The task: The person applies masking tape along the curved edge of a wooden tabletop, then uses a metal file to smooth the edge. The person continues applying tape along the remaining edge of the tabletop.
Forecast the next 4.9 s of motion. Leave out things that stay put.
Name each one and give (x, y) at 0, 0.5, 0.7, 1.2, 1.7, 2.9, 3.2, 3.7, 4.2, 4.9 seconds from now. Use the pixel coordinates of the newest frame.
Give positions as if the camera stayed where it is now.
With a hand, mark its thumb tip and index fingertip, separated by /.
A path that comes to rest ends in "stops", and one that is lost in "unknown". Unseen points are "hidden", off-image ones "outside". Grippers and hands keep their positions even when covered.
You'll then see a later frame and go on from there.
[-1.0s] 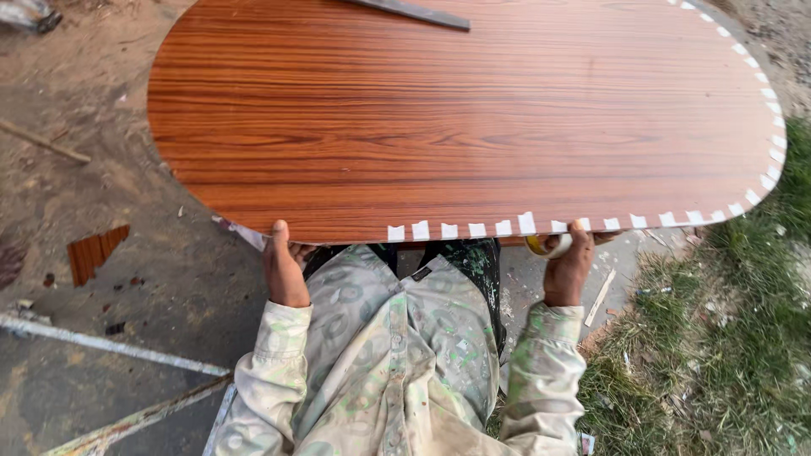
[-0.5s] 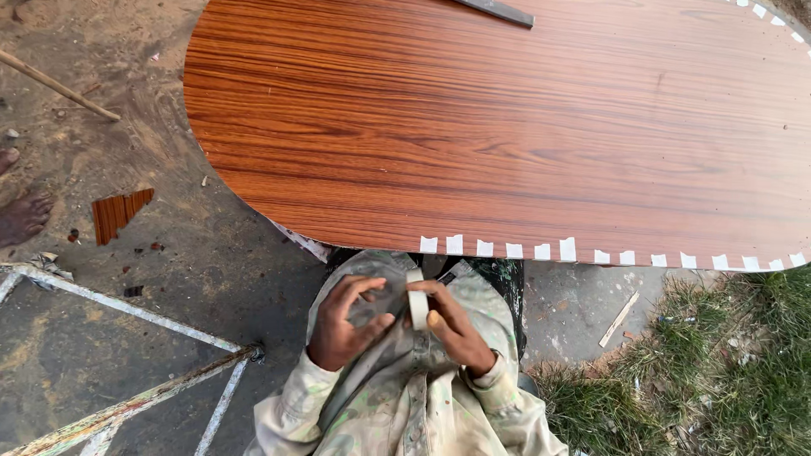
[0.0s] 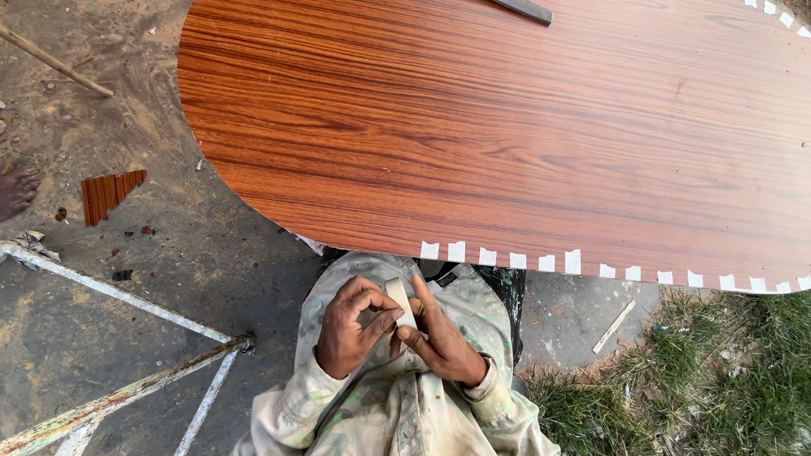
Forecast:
roll of masking tape: (400, 308) (399, 289) (400, 281) hidden hidden (386, 300) (375, 294) (376, 302) hidden hidden
left hand: (400, 312)/(392, 305) (410, 261)/(404, 258) (409, 251)/(403, 248) (416, 254)/(391, 240) (396, 262)/(406, 248) (368, 303)/(357, 282) (371, 302)/(361, 293) (379, 261)/(373, 258) (390, 249)/(364, 229) (372, 262)/(381, 241)
right hand: (402, 332)/(404, 284) (411, 277)/(389, 267) (405, 278)/(387, 276) (403, 270)/(393, 272) (403, 263)/(411, 242) (387, 318)/(378, 278) (373, 323)/(368, 275) (378, 282)/(374, 270) (381, 267)/(377, 254) (384, 261)/(377, 249)

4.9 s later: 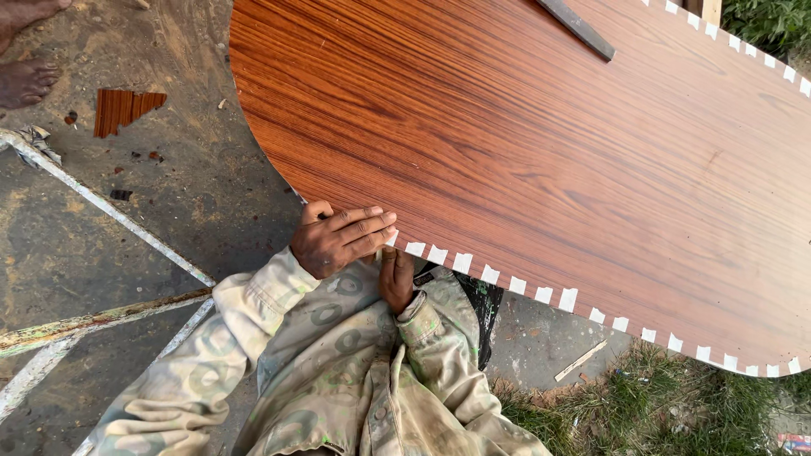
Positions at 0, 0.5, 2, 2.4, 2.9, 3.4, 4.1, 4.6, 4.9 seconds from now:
left hand: (377, 249)/(390, 230) (389, 250)/(389, 228) (361, 236)/(365, 232) (372, 236)/(354, 220) (358, 245)/(371, 226) (358, 233)/(370, 219) (366, 230)/(376, 212) (362, 237)/(374, 216) (364, 243)/(370, 220)
right hand: (384, 247)/(380, 234) (371, 237)/(368, 255) (362, 260)/(356, 243) (362, 259)/(361, 243) (363, 244)/(362, 226) (376, 236)/(364, 242) (389, 239)/(376, 243) (386, 241)/(373, 247) (386, 248)/(373, 253)

